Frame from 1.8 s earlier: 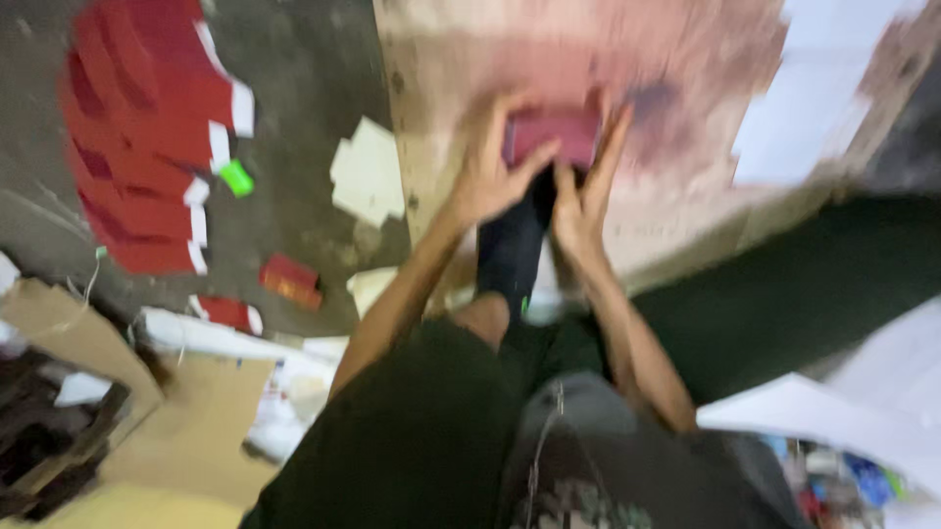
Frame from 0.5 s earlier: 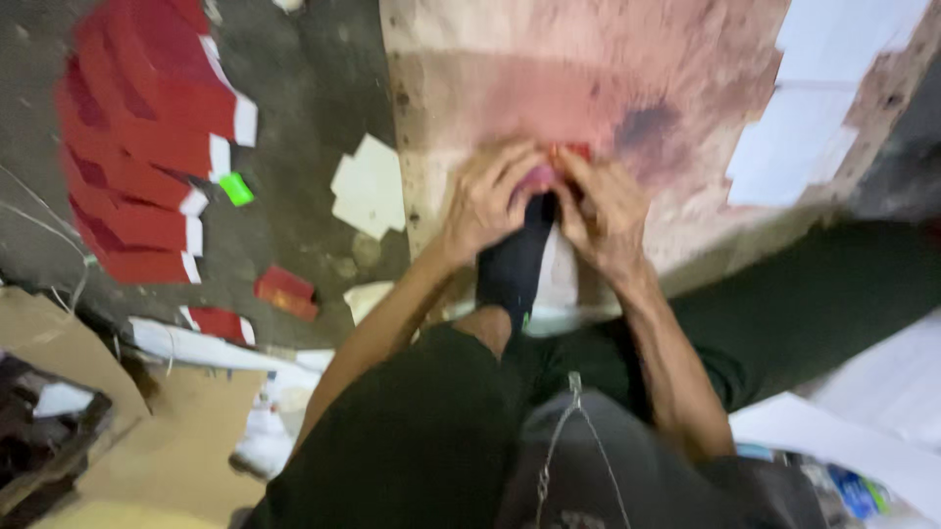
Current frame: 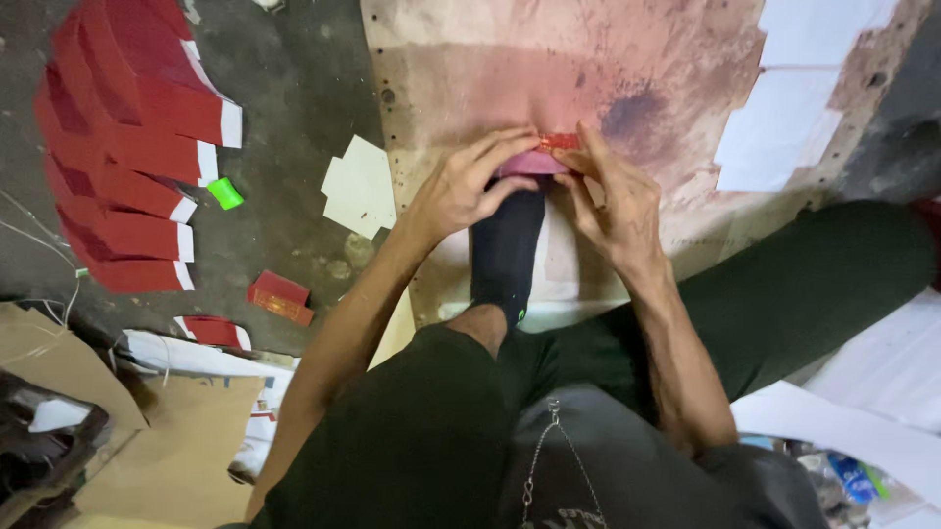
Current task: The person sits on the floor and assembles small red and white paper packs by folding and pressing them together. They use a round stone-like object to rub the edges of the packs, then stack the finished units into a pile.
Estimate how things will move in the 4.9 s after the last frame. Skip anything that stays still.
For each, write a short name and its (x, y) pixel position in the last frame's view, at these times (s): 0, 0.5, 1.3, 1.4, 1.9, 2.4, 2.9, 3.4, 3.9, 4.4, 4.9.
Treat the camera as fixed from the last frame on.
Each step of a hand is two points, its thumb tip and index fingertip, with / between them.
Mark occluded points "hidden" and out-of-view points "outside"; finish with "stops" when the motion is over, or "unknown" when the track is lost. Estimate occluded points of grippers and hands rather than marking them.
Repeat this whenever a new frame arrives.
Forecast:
stack of red and white paper packs: (541, 153) (572, 148) (532, 173) (565, 152) (545, 164) (573, 77) (567, 84) (730, 17) outside outside outside
left hand: (527, 182)/(535, 141) (539, 165)/(539, 129) (534, 159)/(546, 134) (536, 161)/(548, 146) (538, 161)/(543, 125) (493, 138)/(531, 76) (498, 115)/(531, 76) (707, 28)/outside outside (674, 26)/outside (690, 24)/outside
right hand: (570, 182)/(603, 118) (568, 139)/(608, 98) (556, 152)/(574, 113) (558, 153)/(578, 109) (601, 128)/(605, 89) (611, 91)/(670, 17) (594, 117)/(627, 64) (682, 56)/outside (669, 47)/outside (683, 47)/outside (714, 44)/outside

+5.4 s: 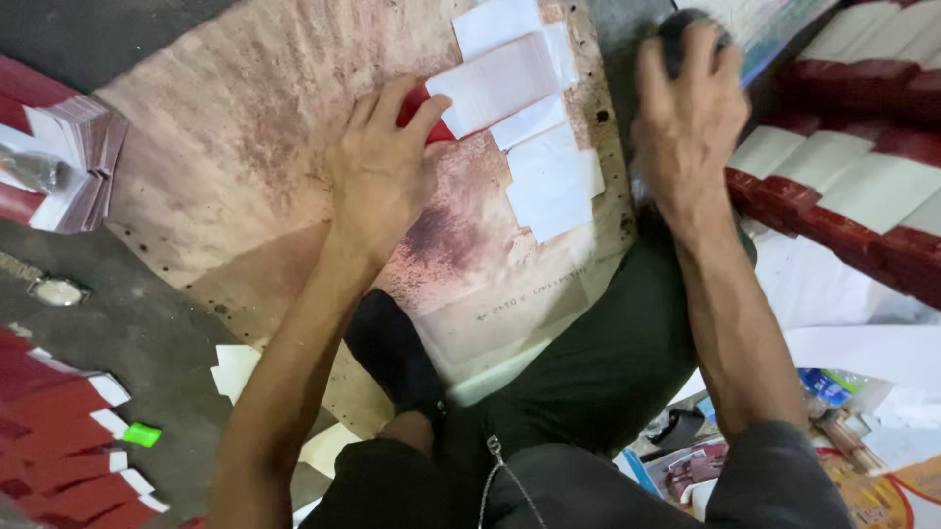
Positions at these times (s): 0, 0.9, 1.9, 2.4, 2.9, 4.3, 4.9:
stack of red and white paper packs: (470, 94) (484, 88) (490, 93) (487, 89) (489, 92) (482, 81) (458, 80)
round dark rubbing stone: (688, 47) outside (594, 37) outside (582, 113) (533, 101) (573, 42)
left hand: (438, 140)/(445, 94) (462, 133)/(426, 51) (465, 147)/(417, 65) (465, 151)/(417, 77) (462, 144)/(408, 63) (460, 137)/(434, 69) (439, 143)/(471, 87)
right hand: (694, 70)/(688, 30) (713, 9)/outside (565, 74)/(579, 34) outside (541, 121)/(577, 57) (513, 101)/(537, 62) (547, 50)/(576, 1)

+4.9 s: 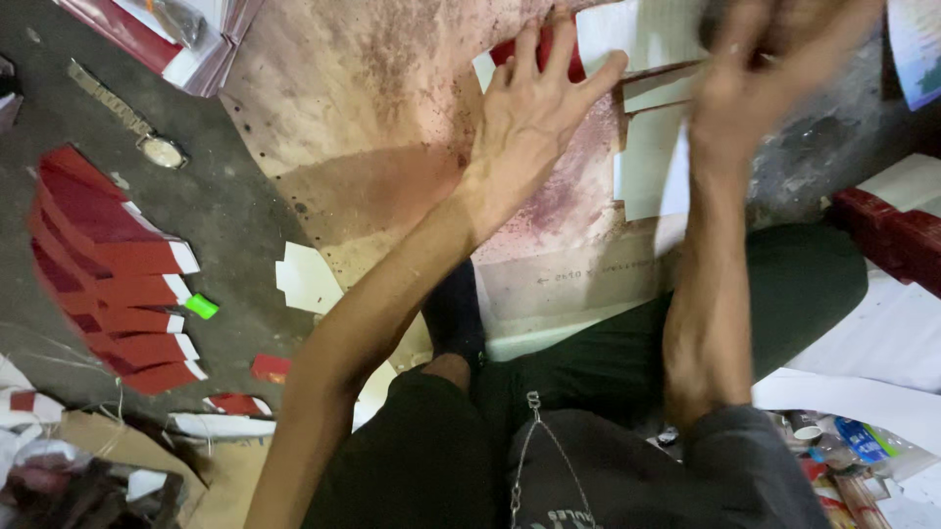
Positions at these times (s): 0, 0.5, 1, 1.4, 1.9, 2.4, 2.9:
stack of red and white paper packs: (600, 41) (613, 31) (623, 58) (585, 42) outside stops
thin stack of red and white paper packs: hidden hidden hidden (619, 92) (646, 44) (661, 27) (680, 35)
round dark rubbing stone: (743, 26) (700, 43) (925, 29) outside stops
left hand: (556, 105)/(613, 51) (583, 95)/outside (586, 79)/(588, 48) (513, 38)/outside (587, 42)/outside (581, 62)/outside (610, 53)/(637, 7)
right hand: (710, 28)/outside (677, 38)/outside outside (582, 109)/outside (629, 98)/outside (770, 95)/(885, 28) (732, 79)/(776, 32)

